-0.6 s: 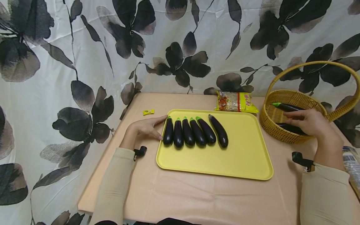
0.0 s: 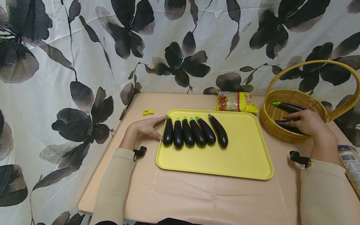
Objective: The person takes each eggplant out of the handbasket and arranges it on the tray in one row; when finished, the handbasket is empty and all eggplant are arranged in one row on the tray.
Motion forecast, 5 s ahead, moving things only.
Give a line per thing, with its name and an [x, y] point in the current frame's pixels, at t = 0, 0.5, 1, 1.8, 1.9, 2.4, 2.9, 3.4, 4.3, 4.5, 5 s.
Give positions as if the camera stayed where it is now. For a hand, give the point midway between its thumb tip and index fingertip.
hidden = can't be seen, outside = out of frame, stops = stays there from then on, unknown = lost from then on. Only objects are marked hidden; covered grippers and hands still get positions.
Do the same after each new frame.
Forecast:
dark purple eggplant with green stem: [290, 127] [289, 125] [288, 124] [292, 112] [293, 111] [296, 109] [285, 109] [262, 111] [246, 122] [242, 123] [237, 128]
right hand: [287, 120] [285, 118] [283, 118] [291, 106] [292, 105] [296, 101] [285, 101] [261, 103] [240, 113] [237, 115] [231, 121]

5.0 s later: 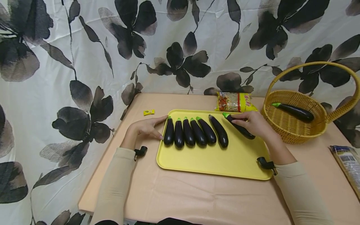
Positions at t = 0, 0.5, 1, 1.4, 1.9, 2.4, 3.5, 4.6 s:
dark purple eggplant with green stem: [239, 126] [239, 131] [238, 132] [236, 131] [234, 130] stops
right hand: [232, 120] [230, 125] [231, 127] [231, 127] [229, 126] [229, 126] [232, 121] [269, 104]

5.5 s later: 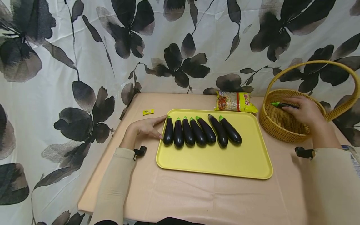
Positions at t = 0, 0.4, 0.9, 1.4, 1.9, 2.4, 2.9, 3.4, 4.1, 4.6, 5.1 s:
dark purple eggplant with green stem: [290, 108] [290, 106] [289, 106] [289, 109] [288, 115] [286, 115] [284, 111] [282, 109] [278, 108] [266, 115] [254, 117]
right hand: [284, 102] [284, 105] [287, 107] [290, 107] [286, 110] [283, 110] [284, 106] [285, 102] [280, 104] [269, 111] [253, 112]

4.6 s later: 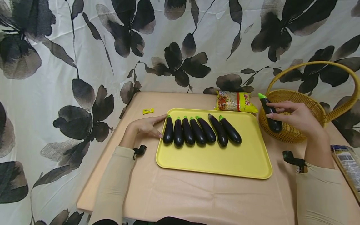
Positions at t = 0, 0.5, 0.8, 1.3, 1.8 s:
dark purple eggplant with green stem: [271, 114] [257, 116] [253, 118] [246, 123] [244, 128]
right hand: [270, 111] [254, 112] [248, 114] [241, 120] [239, 124]

